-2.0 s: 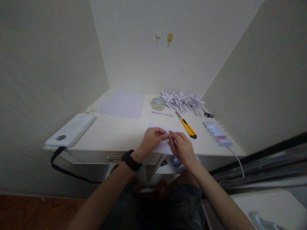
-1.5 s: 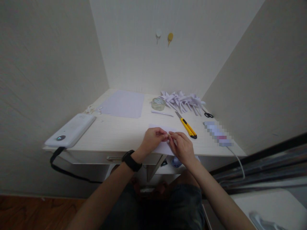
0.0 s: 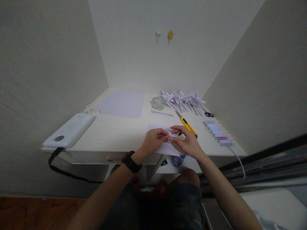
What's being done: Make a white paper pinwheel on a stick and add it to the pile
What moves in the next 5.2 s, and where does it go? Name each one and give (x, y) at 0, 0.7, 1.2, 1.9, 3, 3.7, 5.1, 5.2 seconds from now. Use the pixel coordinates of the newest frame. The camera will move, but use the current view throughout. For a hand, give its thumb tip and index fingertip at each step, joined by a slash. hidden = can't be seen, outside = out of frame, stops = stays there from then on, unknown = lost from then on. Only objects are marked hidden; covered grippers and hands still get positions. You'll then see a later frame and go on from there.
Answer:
left hand: (168, 138)/(168, 138) (170, 138)/(170, 138) (170, 137)/(171, 139) (165, 131)/(169, 125) (163, 140)/(162, 136) (165, 140)/(165, 135) stops
right hand: (169, 137)/(171, 129) (170, 139)/(171, 136) (171, 141)/(172, 137) (170, 147)/(169, 143) (171, 148)/(170, 143) (169, 149)/(169, 143) (167, 149)/(168, 142) (167, 149)/(168, 142)

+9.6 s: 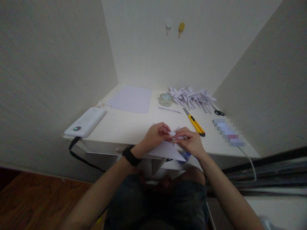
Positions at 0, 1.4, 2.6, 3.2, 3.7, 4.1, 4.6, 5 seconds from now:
white paper pinwheel: (171, 141) (167, 136) (165, 137) (166, 136) (169, 136) stops
left hand: (172, 138)/(169, 132) (170, 136)/(167, 127) (162, 130)/(167, 121) (167, 124)/(169, 123) (168, 130)/(170, 128) (170, 132)/(168, 124) stops
right hand: (172, 140)/(174, 139) (182, 137)/(183, 128) (171, 142)/(165, 131) (174, 145)/(170, 142) (173, 140)/(172, 137) (172, 139)/(170, 136) (172, 137)/(174, 135) (172, 137)/(174, 136)

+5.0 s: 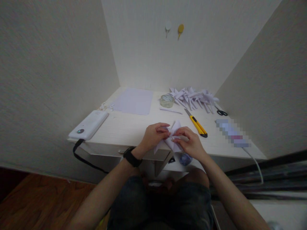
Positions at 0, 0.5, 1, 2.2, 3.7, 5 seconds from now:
white paper pinwheel: (171, 137) (171, 137) (171, 137) (172, 138) (173, 137) (169, 131)
left hand: (170, 135)/(170, 127) (171, 135)/(170, 127) (171, 135)/(170, 127) (173, 136)/(173, 128) (174, 141)/(183, 119) (170, 123)/(171, 119)
right hand: (173, 139)/(176, 137) (173, 139)/(175, 138) (172, 139)/(175, 135) (173, 138)/(177, 136) (172, 141)/(172, 135) (173, 138)/(171, 130)

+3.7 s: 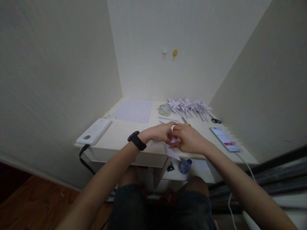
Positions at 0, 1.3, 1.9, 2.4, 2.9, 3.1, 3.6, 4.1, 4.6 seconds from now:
white paper pinwheel: (171, 142) (168, 137) (168, 136) (170, 137) stops
left hand: (171, 146)/(179, 126) (168, 130)/(169, 126) (168, 127)/(171, 125) (167, 131)/(169, 128) (167, 132)/(167, 128) (168, 131)/(168, 130) (169, 133)/(171, 129) stops
right hand: (170, 146)/(169, 140) (171, 143)/(169, 136) (170, 142)/(169, 137) (170, 140)/(170, 137) stops

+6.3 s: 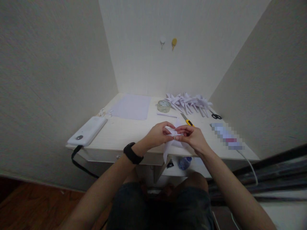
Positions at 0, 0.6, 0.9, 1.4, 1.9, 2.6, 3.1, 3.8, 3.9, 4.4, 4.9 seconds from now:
white paper pinwheel: (174, 136) (175, 113) (173, 107) (175, 106) (174, 106) (174, 106) (174, 107) (170, 113) (170, 113) (170, 116) (170, 116)
left hand: (175, 139)/(174, 130) (176, 122)/(176, 115) (173, 114)/(174, 111) (174, 118)/(177, 109) (172, 110)/(172, 105) (172, 110)/(174, 106) (173, 111)/(174, 109) (171, 112)/(170, 114) (171, 112)/(169, 114) (172, 113)/(168, 117) (172, 118)/(167, 119)
right hand: (173, 138)/(175, 131) (179, 114)/(184, 111) (176, 110)/(181, 109) (178, 109)/(177, 110) (178, 109)/(176, 110) (178, 110)/(176, 111) (177, 111)/(175, 112) (175, 114)/(173, 115) (175, 114)/(173, 115) (174, 116)/(172, 118) (173, 118)/(172, 121)

